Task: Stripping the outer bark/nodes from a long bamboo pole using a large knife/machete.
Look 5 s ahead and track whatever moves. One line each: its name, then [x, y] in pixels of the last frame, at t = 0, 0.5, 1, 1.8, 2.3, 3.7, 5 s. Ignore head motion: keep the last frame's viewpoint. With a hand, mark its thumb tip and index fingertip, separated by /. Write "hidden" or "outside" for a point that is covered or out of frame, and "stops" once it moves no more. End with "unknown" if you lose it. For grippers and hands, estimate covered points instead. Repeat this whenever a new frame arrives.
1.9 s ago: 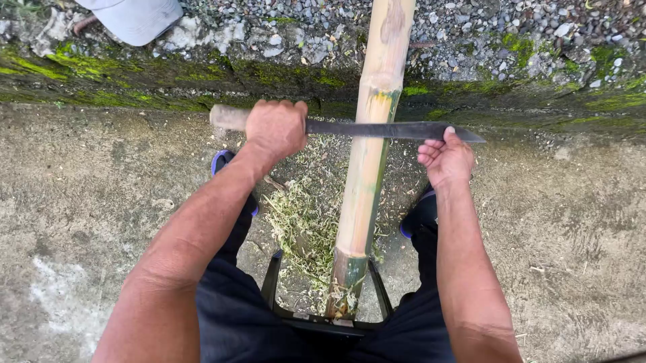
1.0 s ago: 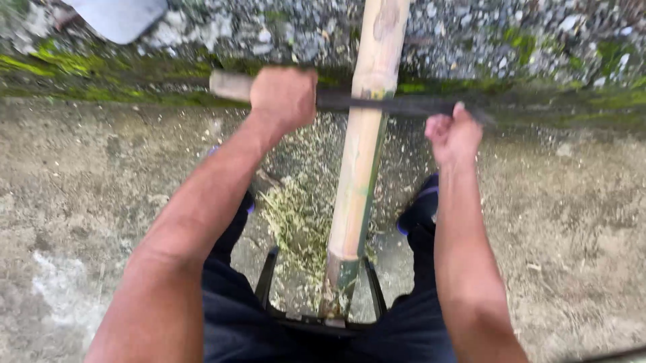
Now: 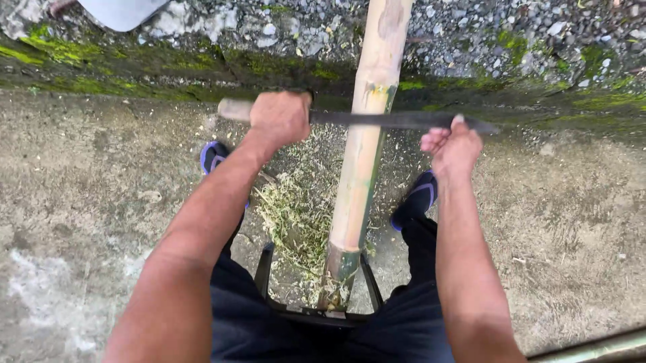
machete with wooden handle: [357, 119] [365, 94] [379, 90] [348, 93] [340, 97] [360, 113] [366, 95]
left hand: [299, 114]/[302, 110] [305, 106]/[302, 101] [309, 104]/[302, 100] [308, 88]/[305, 88] [306, 90]/[298, 94] [292, 126]/[290, 123] [301, 116]/[298, 111]
right hand: [461, 116]/[449, 123] [468, 94]/[461, 104] [478, 64]/[466, 71] [450, 108]/[436, 113] [441, 112]/[430, 116] [451, 93]/[443, 99] [456, 68]/[445, 76]

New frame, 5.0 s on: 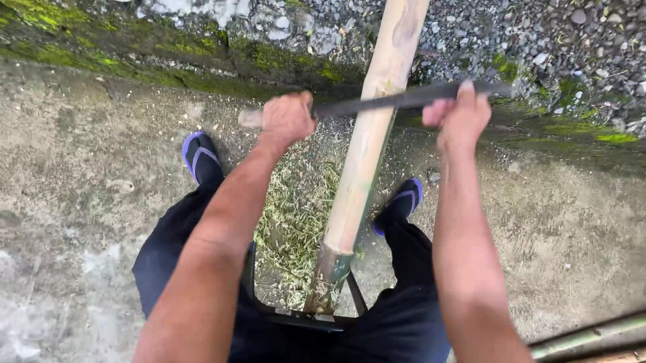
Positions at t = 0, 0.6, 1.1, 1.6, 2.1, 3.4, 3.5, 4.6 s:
machete with wooden handle: [378, 103] [376, 119] [378, 116] [377, 119] [372, 99] [363, 90] [371, 133] [397, 105]
left hand: [307, 115]/[304, 110] [299, 116]/[302, 115] [306, 119]/[306, 117] [303, 125]/[301, 122] [298, 122]/[301, 117] [303, 134]/[296, 128] [308, 156]/[301, 149] [318, 106]/[324, 100]
right hand: [468, 90]/[456, 95] [468, 114]/[454, 121] [475, 102]/[462, 110] [473, 110]/[459, 119] [402, 158]/[404, 154] [334, 198]/[378, 176] [368, 176]/[389, 162] [474, 97]/[463, 106]

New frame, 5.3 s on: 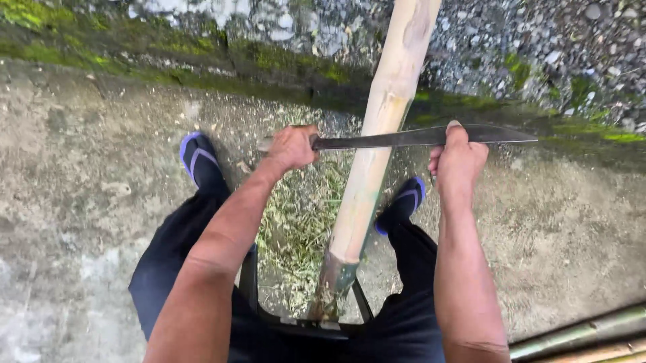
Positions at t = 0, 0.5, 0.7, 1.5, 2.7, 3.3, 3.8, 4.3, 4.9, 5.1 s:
machete with wooden handle: [398, 139] [404, 116] [412, 114] [401, 106] [401, 84] [373, 138] [366, 137] [339, 107] [346, 90] [350, 157]
thick, partly stripped bamboo pole: [371, 157] [371, 157] [371, 157] [371, 157] [371, 157] [367, 170] [365, 163] stops
left hand: [312, 148]/[314, 143] [315, 131]/[320, 123] [325, 135]/[327, 120] [324, 148]/[324, 135] [315, 101]/[315, 100] [298, 137]/[301, 131] [296, 127]/[294, 126] [285, 121]/[285, 118] [280, 110]/[278, 104] [285, 151]/[282, 143]
right hand: [457, 118]/[446, 137] [478, 98]/[464, 116] [478, 92]/[464, 107] [462, 68]/[449, 87] [483, 46]/[478, 66] [330, 227]/[357, 208] [328, 216]/[362, 195] [328, 217]/[367, 198] [331, 217]/[362, 199] [330, 218]/[368, 195]

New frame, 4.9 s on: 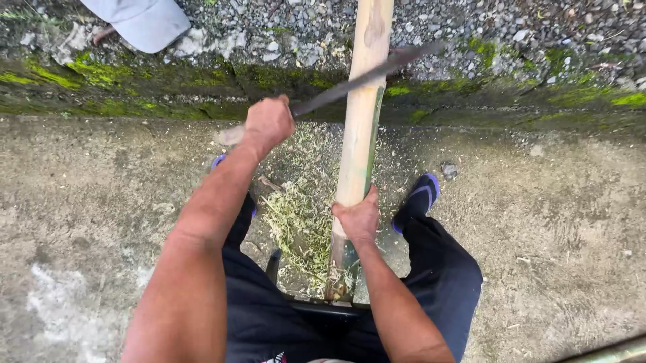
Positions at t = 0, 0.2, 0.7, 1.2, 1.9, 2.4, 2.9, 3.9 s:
machete with wooden handle: [335, 93] [349, 151] [365, 97] [356, 115] [294, 157] [323, 150] [316, 105] [322, 124]
thick, partly stripped bamboo pole: [358, 147] [357, 146] [360, 146] [363, 141] [357, 153] [367, 149] [358, 144] [370, 138]
left hand: [283, 116]/[282, 113] [292, 151]/[289, 146] [317, 136]/[313, 126] [298, 136]/[299, 132] [292, 233]/[285, 228] [297, 225]/[292, 220] [312, 194]/[305, 190] [305, 199]/[299, 186]
right hand: [336, 203]/[363, 185] [335, 204]/[368, 181] [337, 203]/[370, 183] [342, 203]/[377, 178] [345, 219]/[350, 197] [353, 213]/[358, 194] [342, 210]/[352, 189] [350, 214]/[382, 195]

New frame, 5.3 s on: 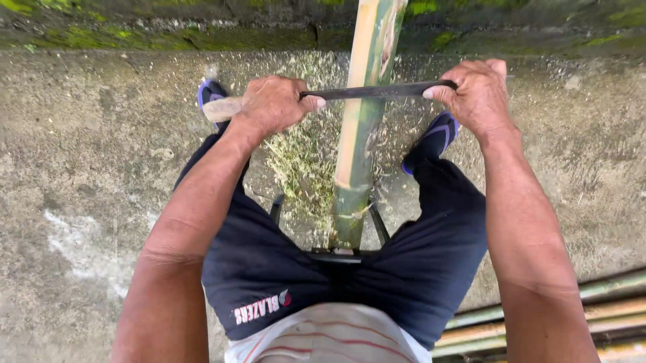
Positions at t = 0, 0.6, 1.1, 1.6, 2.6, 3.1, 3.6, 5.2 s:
machete with wooden handle: [338, 94] [376, 114] [319, 110] [342, 94] outside outside [337, 28] [331, 67]
left hand: [325, 105]/[304, 105] [333, 133]/[315, 131] [304, 148]/[304, 162] [310, 144]/[303, 157] outside outside [326, 33]/[297, 38] [320, 71]/[293, 79]
right hand: [426, 99]/[442, 91] [400, 188]/[411, 180] [389, 188]/[393, 188] [420, 133]/[423, 124] outside outside [411, 37]/[432, 22] [400, 64]/[416, 51]

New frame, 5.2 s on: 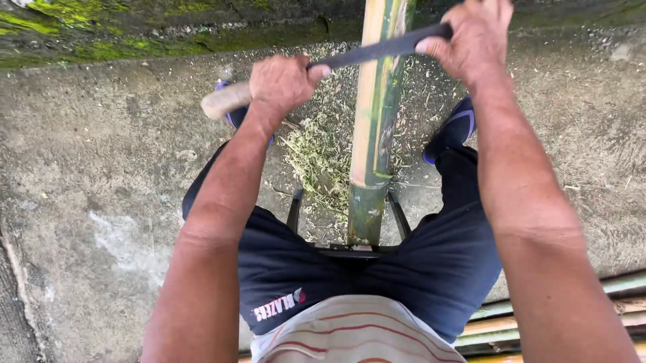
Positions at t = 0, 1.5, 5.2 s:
machete with wooden handle: [343, 59] [336, 50] [341, 34]
left hand: [331, 67]/[304, 75] [322, 59]/[297, 67] [328, 45]/[310, 43]
right hand: [420, 50]/[438, 33] [410, 40]/[434, 27] unknown

